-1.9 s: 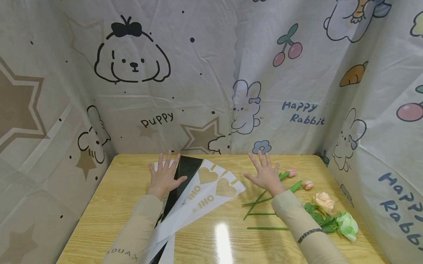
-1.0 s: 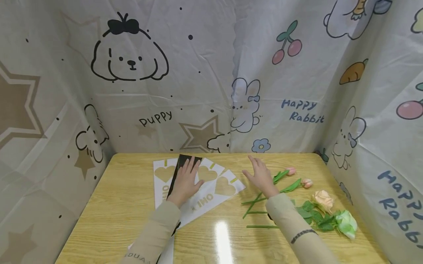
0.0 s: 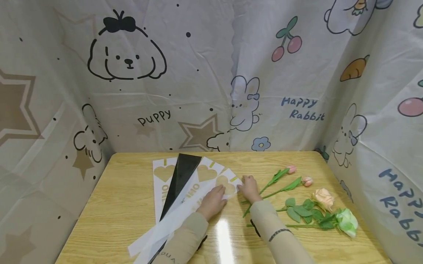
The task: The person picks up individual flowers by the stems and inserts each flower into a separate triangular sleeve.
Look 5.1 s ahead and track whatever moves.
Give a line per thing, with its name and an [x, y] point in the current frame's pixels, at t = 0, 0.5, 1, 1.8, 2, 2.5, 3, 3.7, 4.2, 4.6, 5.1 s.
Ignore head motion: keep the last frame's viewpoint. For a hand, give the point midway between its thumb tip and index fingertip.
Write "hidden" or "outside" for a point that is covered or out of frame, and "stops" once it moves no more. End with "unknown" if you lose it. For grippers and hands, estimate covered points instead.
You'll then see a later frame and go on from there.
white flower sleeve with gold heart: [195, 205] [194, 206] [195, 204] [188, 207] [188, 207] [188, 208] [189, 208] [188, 207] [187, 208] [189, 199] [188, 203]
left hand: [221, 191] [221, 193] [221, 192] [224, 181] [224, 183] [219, 183] [219, 184] [223, 183] stops
right hand: [235, 179] [234, 182] [234, 176] [227, 185] [227, 187] [226, 191] [226, 192] [229, 186] [229, 190] [230, 190] [233, 191]

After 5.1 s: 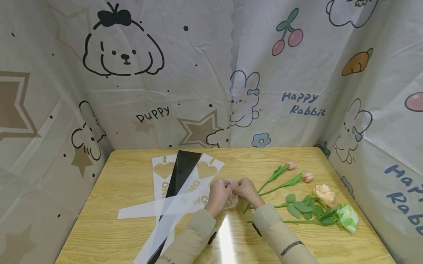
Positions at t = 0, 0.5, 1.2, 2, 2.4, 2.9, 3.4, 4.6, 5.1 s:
pink tulip: [268, 181] [268, 181] [268, 181] [268, 181] [268, 181] [268, 181] [268, 181] [265, 179] [264, 171]
right hand: [233, 188] [230, 187] [231, 189] [232, 190] [229, 187] [246, 169] [262, 178] [259, 179] [258, 171]

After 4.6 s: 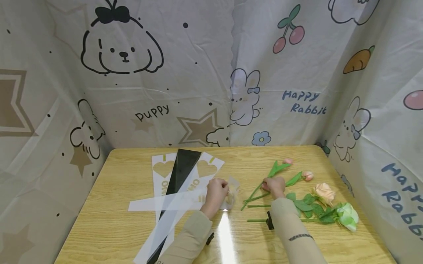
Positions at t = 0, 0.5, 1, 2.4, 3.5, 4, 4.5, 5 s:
pink tulip: [266, 179] [265, 171] [276, 160] [260, 163] [247, 173] [244, 175] stops
left hand: [223, 183] [222, 183] [223, 183] [227, 183] [230, 174] [231, 173] [231, 173] [229, 170]
right hand: [259, 178] [258, 170] [267, 159] [248, 166] [235, 178] [234, 180] [235, 180] [239, 178]

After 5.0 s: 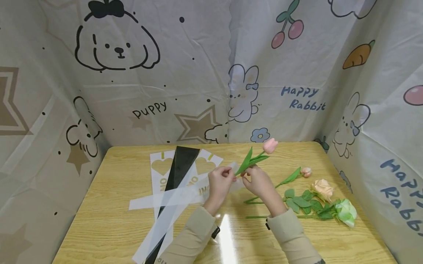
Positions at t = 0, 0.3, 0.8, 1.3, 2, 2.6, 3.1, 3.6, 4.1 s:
white flower sleeve with gold heart: [192, 194] [192, 194] [194, 193] [194, 192] [194, 193] [198, 198] [217, 189] [217, 186] [217, 184]
pink tulip: [239, 172] [239, 172] [238, 169] [238, 169] [239, 172] [240, 167] [236, 164] [235, 166] [236, 169]
left hand: [227, 168] [227, 167] [227, 166] [228, 166] [226, 165] [224, 159] [226, 152] [224, 150] [223, 150]
right hand: [237, 175] [238, 170] [235, 165] [231, 168] [233, 169] [240, 157] [240, 149] [240, 146] [245, 143]

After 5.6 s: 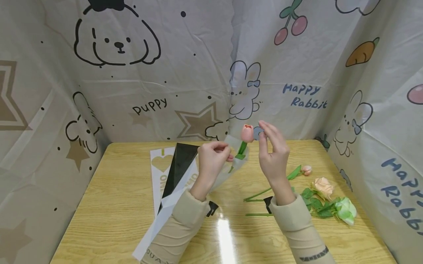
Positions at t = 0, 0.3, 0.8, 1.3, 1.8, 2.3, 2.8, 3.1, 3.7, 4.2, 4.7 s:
white flower sleeve with gold heart: [215, 180] [214, 179] [198, 182] [196, 179] [195, 178] [193, 176] [193, 176] [194, 176] [196, 175] [200, 175] [200, 175]
pink tulip: [233, 166] [233, 166] [229, 169] [226, 171] [225, 171] [223, 173] [223, 171] [224, 171] [220, 172] [217, 173] [216, 174]
left hand: [224, 145] [225, 146] [227, 145] [228, 144] [229, 144] [229, 144] [229, 144] [229, 145] [232, 147] [218, 145] [205, 155]
right hand: [254, 129] [247, 132] [246, 136] [242, 143] [237, 148] [233, 154] [241, 150] [243, 162] [225, 170] [226, 172] [228, 173]

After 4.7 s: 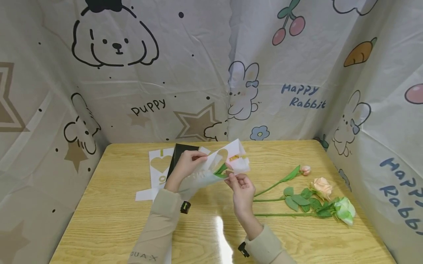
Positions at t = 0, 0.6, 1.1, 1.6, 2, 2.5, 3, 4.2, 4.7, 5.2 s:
white flower sleeve with gold heart: [198, 176] [193, 174] [176, 176] [149, 184] [135, 187] [124, 190] [123, 196] [124, 199] [121, 199] [118, 197]
pink tulip: [215, 175] [206, 168] [182, 168] [157, 175] [141, 180] [128, 184] [128, 190] [127, 193] [125, 194] [121, 192]
left hand: [204, 156] [192, 154] [167, 156] [143, 163] [125, 171] [114, 179] [114, 185] [119, 194] [119, 201] [115, 198]
right hand: [226, 174] [220, 162] [196, 157] [168, 167] [149, 177] [132, 186] [129, 194] [128, 202] [126, 201] [120, 202]

